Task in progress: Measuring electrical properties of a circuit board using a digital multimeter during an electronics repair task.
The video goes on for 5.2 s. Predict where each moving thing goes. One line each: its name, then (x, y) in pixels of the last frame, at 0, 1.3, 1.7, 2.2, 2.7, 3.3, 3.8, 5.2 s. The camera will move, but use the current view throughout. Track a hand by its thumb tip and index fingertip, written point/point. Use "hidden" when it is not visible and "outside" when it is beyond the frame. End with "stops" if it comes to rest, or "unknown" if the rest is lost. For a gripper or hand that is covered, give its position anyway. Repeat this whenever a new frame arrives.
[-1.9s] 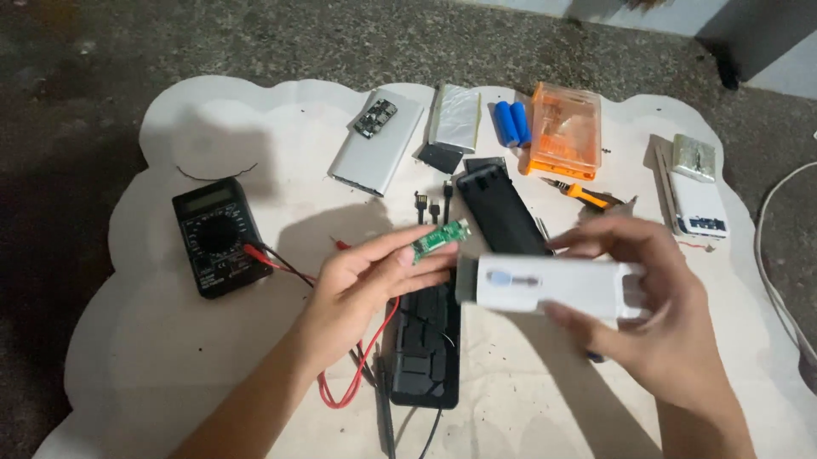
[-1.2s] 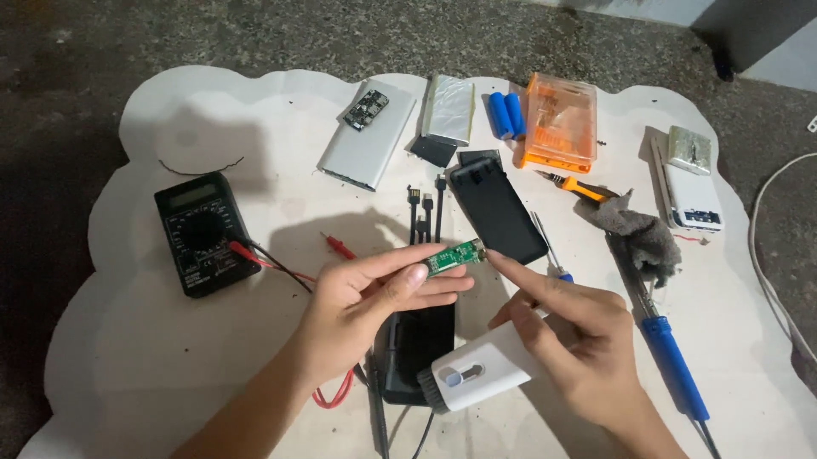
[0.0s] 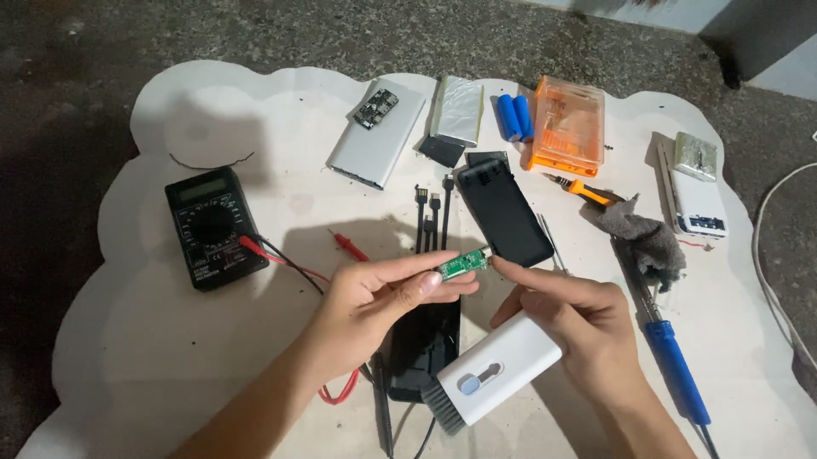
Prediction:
small green circuit board: (463, 264) (465, 283) (464, 280) (468, 280) (456, 297) (449, 323) (456, 323) (447, 310)
white cleaning brush: (494, 371) (484, 359) (479, 366) (485, 361) (474, 383) (460, 365) (454, 362) (472, 352)
left hand: (434, 279)/(461, 251) (451, 303)/(448, 273) (441, 291)/(457, 262) (439, 306)/(459, 257) (457, 320)/(471, 282) (458, 306)/(476, 291) (466, 317)/(475, 290) (448, 313)/(459, 288)
right hand: (531, 294)/(498, 272) (504, 289)/(489, 292) (499, 296)/(485, 301) (505, 290)/(491, 302) (494, 302)/(477, 315) (462, 344)/(464, 326) (458, 345)/(466, 337) (481, 333)/(478, 332)

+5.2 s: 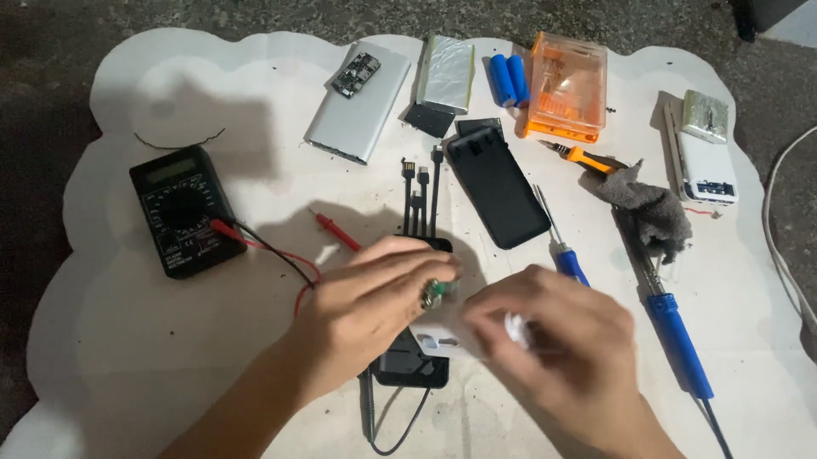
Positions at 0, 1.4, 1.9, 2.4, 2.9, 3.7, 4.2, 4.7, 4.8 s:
small green circuit board: (435, 293) (440, 279) (441, 284) (434, 276) (445, 262) (394, 227) (424, 252) (500, 207) (517, 198)
white cleaning brush: (460, 339) (539, 269) (543, 270) (548, 270) (558, 255) (548, 253) (514, 273) (526, 267) (526, 267)
black power bank shell with built-in cables: (411, 353) (411, 353) (411, 353) (411, 353) (411, 353) (411, 353) (411, 353) (411, 353) (416, 314)
left hand: (437, 297)/(447, 270) (432, 282)/(438, 260) (431, 277)/(435, 265) (437, 294)/(434, 282) (430, 281)/(453, 259) (381, 232)/(399, 207) (408, 257)/(422, 248) (469, 335)/(416, 231) (479, 399)/(444, 284)
right hand: (469, 319)/(467, 317) (591, 219)/(590, 222) (596, 217)/(591, 222) (604, 215)/(601, 220) (623, 215)/(623, 215) (587, 212)/(590, 198) (478, 278)/(479, 237) (516, 241)/(527, 215) (529, 227)/(543, 206)

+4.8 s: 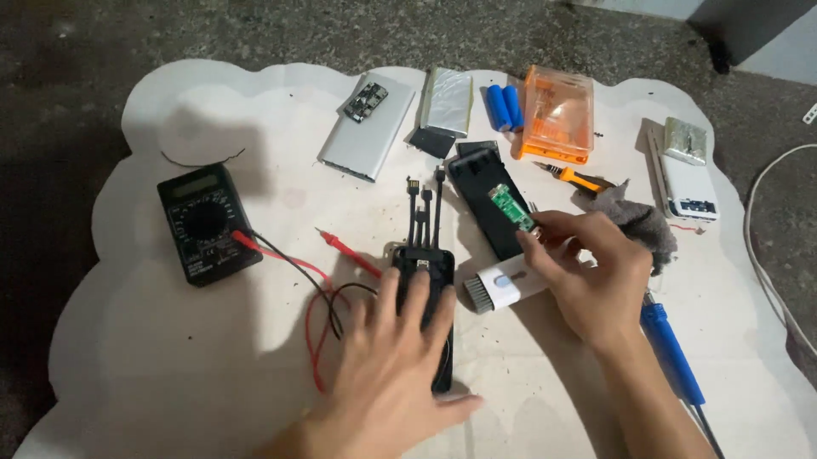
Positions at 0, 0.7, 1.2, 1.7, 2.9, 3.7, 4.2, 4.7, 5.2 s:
small green circuit board: (513, 210) (512, 211) (596, 184) (530, 171) (387, 283) (437, 248) (451, 256) (486, 222) (450, 242)
black power bank shell with built-in cables: (424, 306) (426, 257) (431, 237) (398, 206) (403, 256) (401, 272) (399, 272) (410, 291) (398, 293)
black power bank cover: (490, 195) (490, 195) (490, 195) (506, 196) (453, 231) (431, 271) (437, 281) (447, 274) (432, 296)
small black square plate: (476, 145) (476, 145) (476, 145) (476, 145) (434, 184) (409, 195) stops
left hand: (480, 402)/(446, 291) (387, 236)/(403, 220) (425, 280)/(430, 263) (419, 273)/(425, 236) (355, 238)/(353, 220) (404, 291)/(396, 239) (425, 312)/(412, 242) (436, 355)/(421, 211) (429, 359)/(429, 231)
right hand: (524, 237)/(537, 218) (519, 240)/(536, 216) (589, 200)/(605, 199) (535, 203)/(539, 200) (414, 279)/(428, 292) (451, 268)/(460, 265) (461, 276)/(480, 281) (475, 251)/(499, 257) (466, 273)/(457, 258)

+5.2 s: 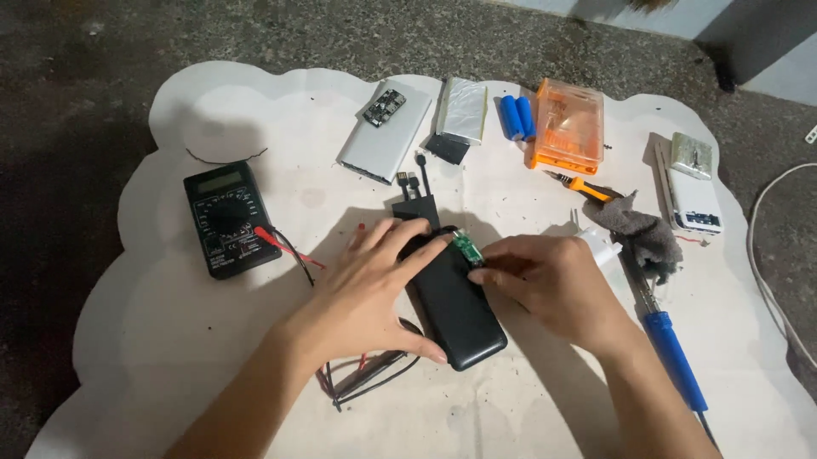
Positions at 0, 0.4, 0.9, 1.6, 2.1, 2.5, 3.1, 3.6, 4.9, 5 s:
small green circuit board: (467, 249) (451, 264) (459, 277) (476, 260) (479, 248) (472, 250) (488, 237) (482, 252) (445, 265) (448, 264)
black power bank shell with built-in cables: (421, 296) (431, 300) (448, 296) (455, 280) (449, 283) (443, 284) (454, 285) (442, 281) (428, 285) (427, 285)
black power bank cover: (453, 300) (462, 295) (464, 293) (463, 268) (452, 273) (448, 273) (458, 255) (444, 264) (434, 273) (432, 273)
left hand: (445, 361)/(447, 237) (466, 357)/(442, 217) (464, 353)/(482, 227) (487, 309)/(444, 230) (451, 306)/(442, 240) (442, 296)/(453, 237) (453, 262)/(468, 244) (436, 302)/(444, 213) (427, 309)/(441, 232) (424, 310)/(438, 229)
right hand: (482, 279)/(474, 264) (473, 287)/(471, 271) (484, 302)/(481, 281) (500, 284)/(506, 263) (511, 269)/(501, 249) (503, 267)/(490, 248) (510, 259)/(503, 243) (498, 272)/(508, 254) (463, 282)/(469, 263) (462, 288)/(471, 258)

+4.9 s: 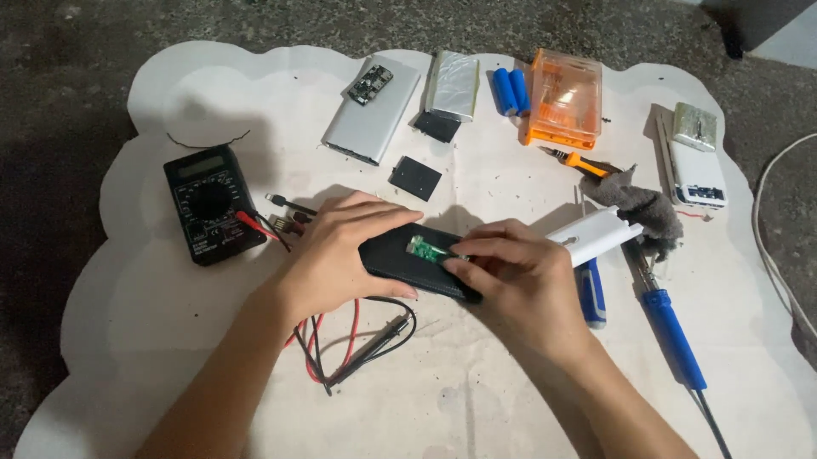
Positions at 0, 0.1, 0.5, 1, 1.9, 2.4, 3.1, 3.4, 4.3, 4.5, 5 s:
black digital multimeter: (214, 204) (214, 204) (214, 204) (214, 204) (214, 204) (213, 216) (220, 220) stops
red multimeter probe: (311, 241) (311, 241) (311, 241) (311, 241) (311, 241) (254, 342) (285, 337) (368, 245) (379, 199) (382, 203) (347, 187)
black multimeter probe: (369, 349) (369, 349) (369, 349) (369, 349) (413, 392) (440, 419) (510, 406) (541, 252) (534, 263) (528, 257) (548, 280)
left hand: (413, 296)/(424, 218) (409, 298)/(421, 215) (397, 289)/(412, 208) (380, 252)/(379, 185) (328, 337)/(305, 303) (210, 403)/(193, 407) (279, 327)/(296, 293) (337, 246)/(362, 255) (391, 250)/(409, 247) (382, 238)/(404, 251) (345, 211)/(364, 202)
right hand: (447, 269)/(453, 249) (446, 275)/(454, 243) (452, 271)/(446, 242) (453, 272)/(451, 258) outside (412, 430)/(399, 419) (515, 407)/(500, 419) (563, 246)/(514, 264) (528, 248)/(506, 249) (532, 231)/(502, 245) (532, 259)/(521, 314)

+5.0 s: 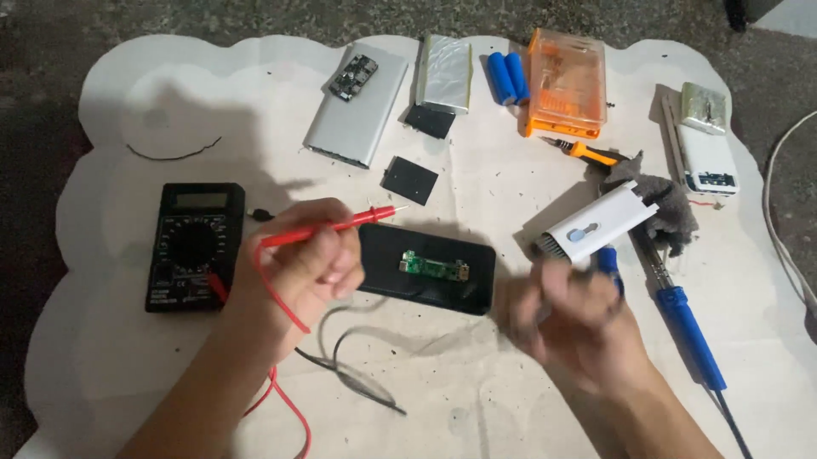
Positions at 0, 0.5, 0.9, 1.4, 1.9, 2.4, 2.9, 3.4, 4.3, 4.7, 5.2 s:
red multimeter probe: (332, 226) (390, 276) (376, 248) (390, 255) (396, 258) (400, 263) (400, 266) (370, 246) (383, 264) (384, 264) (380, 257)
black multimeter probe: (562, 296) (797, 446) (575, 265) (527, 258) (516, 262) (518, 260) (525, 263) (530, 269) (512, 274) stops
left hand: (332, 238)/(353, 223) (362, 278)/(420, 272) (338, 242)/(402, 246) (380, 252)/(409, 254) (398, 262)/(422, 260) (404, 267)/(423, 258) (404, 268)/(419, 265) (369, 239)/(394, 257) (385, 253)/(405, 281) (391, 261)/(405, 281) (380, 253)/(403, 260)
right hand: (547, 282)/(536, 341) outside (624, 260)/(583, 261) (516, 248)/(498, 284) (517, 248)/(489, 261) (518, 245)/(491, 268) (528, 242)/(499, 266) (525, 245)/(502, 271) (503, 263)/(480, 274) (498, 268)/(476, 274) (494, 270)/(472, 274)

